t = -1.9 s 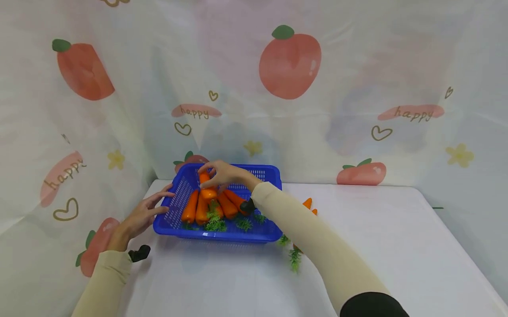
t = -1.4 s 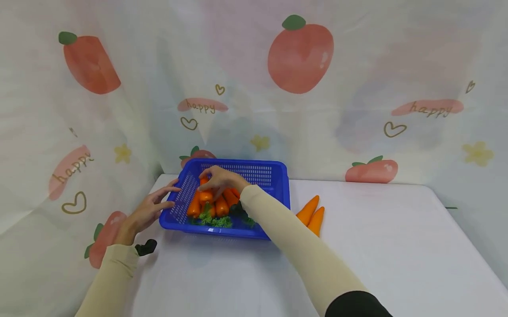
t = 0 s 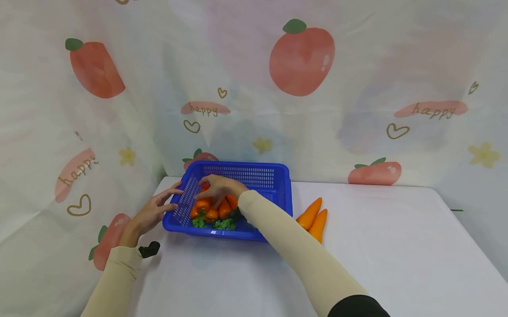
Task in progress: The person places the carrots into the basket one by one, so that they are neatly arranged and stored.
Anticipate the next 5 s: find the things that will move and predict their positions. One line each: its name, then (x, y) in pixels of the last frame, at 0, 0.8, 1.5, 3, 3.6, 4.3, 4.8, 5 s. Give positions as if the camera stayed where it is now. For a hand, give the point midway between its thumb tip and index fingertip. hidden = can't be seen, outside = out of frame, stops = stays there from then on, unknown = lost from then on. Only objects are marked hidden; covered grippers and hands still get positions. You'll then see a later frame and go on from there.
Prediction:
orange carrot with green leaves: (317, 228) (317, 228) (317, 228) (317, 228) (318, 229) (332, 229) stops
right hand: (207, 192) (214, 182) (256, 180) (324, 209) (322, 222) (331, 225) stops

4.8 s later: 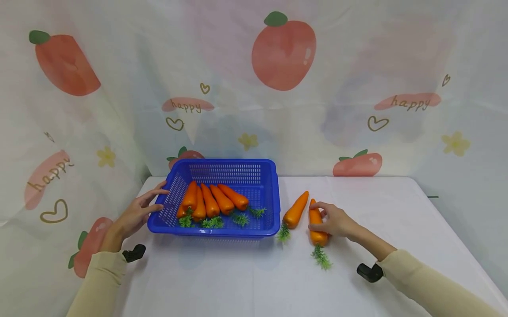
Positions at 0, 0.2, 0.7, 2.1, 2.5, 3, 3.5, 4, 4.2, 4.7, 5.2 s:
orange carrot with green leaves: (317, 225) (317, 224) (326, 201) (293, 166) (259, 168) (223, 180) (207, 192) (204, 194) stops
right hand: (318, 217) (319, 218) (327, 195) (296, 162) (262, 164) (226, 177) (210, 186) (205, 188) (205, 189) (204, 189) (209, 186)

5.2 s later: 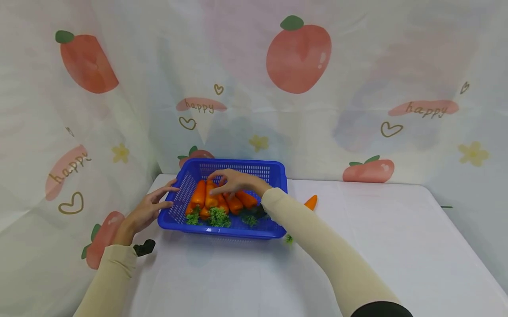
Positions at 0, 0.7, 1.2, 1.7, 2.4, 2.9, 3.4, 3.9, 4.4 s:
orange carrot with green leaves: (310, 204) (310, 204) (310, 204) (310, 204) (310, 204) (310, 204) (312, 212) (315, 212) (316, 213)
right hand: (219, 186) (251, 182) (284, 184) (321, 191) (326, 198) (316, 206) (312, 206) stops

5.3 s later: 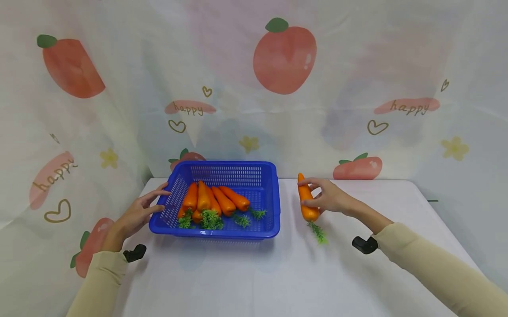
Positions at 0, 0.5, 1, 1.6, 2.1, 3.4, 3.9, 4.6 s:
orange carrot with green leaves: (306, 198) (316, 190) (331, 188) (314, 185) (280, 175) (222, 186) (219, 193) (218, 196)
right hand: (309, 194) (318, 186) (333, 183) (317, 181) (281, 171) (225, 183) (220, 188) (218, 189)

